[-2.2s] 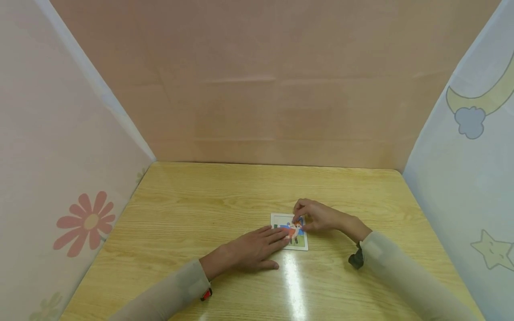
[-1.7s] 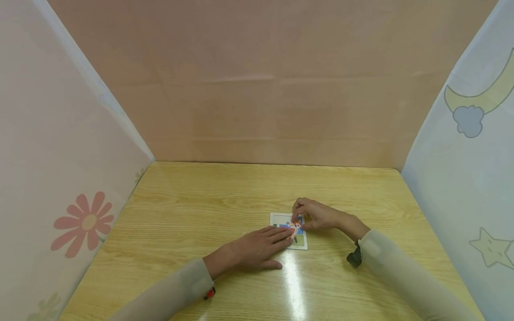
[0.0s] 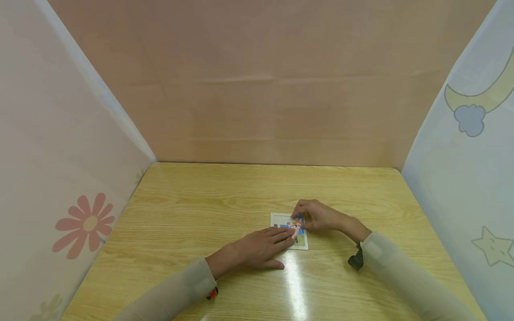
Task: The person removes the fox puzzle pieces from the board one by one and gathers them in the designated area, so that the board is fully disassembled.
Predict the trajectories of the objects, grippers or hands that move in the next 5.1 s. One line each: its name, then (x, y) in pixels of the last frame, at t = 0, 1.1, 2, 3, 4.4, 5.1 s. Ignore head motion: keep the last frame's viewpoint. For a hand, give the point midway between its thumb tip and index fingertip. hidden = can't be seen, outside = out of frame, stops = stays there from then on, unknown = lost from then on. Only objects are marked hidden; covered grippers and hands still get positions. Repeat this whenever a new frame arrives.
fox head puzzle piece: (298, 221) (309, 220) (330, 220) (357, 221) (366, 224) (366, 224)
right hand: (301, 226) (312, 222) (335, 223) (362, 223) (371, 227) (371, 226)

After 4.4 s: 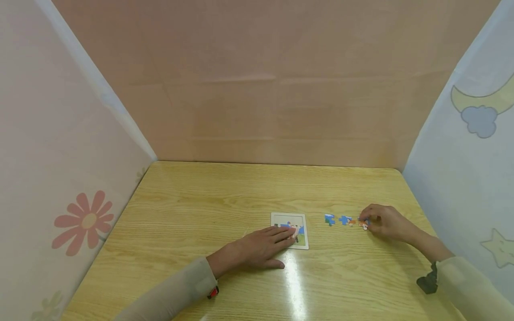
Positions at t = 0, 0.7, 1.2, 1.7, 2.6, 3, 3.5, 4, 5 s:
right hand: (370, 227) (370, 226) (362, 222) (344, 219) (307, 222) (295, 224) (288, 228) (286, 231) (285, 232)

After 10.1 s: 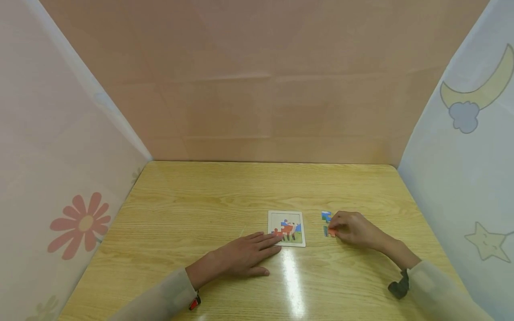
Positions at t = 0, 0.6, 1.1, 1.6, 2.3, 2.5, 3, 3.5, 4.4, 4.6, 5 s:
right hand: (337, 236) (330, 231) (315, 225) (301, 225) (293, 226) stops

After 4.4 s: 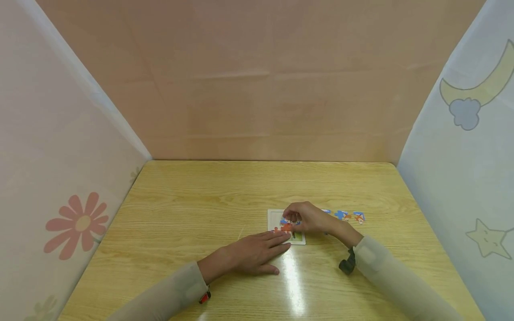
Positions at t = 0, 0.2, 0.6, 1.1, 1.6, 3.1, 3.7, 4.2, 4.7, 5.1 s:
orange and blue fox body puzzle piece: (286, 225) (286, 225) (286, 225) (286, 225) (286, 225) (300, 223) (313, 223) (327, 227) (339, 228) (345, 229)
right hand: (291, 227) (291, 227) (291, 227) (290, 226) (291, 226) (306, 225) (320, 227) (334, 230) (346, 232) (353, 233)

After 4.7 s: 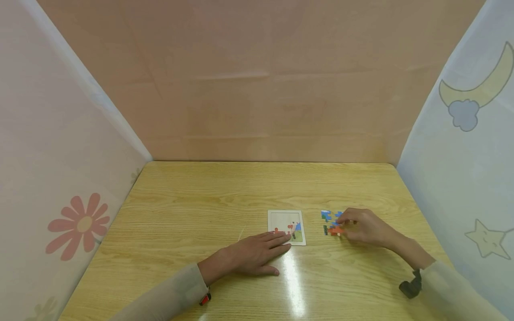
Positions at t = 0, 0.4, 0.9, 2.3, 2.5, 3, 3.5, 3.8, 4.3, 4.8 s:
right hand: (346, 232) (353, 234) (355, 234) (346, 230) (339, 227) (324, 222) (311, 223) (304, 225) (299, 228) (299, 231)

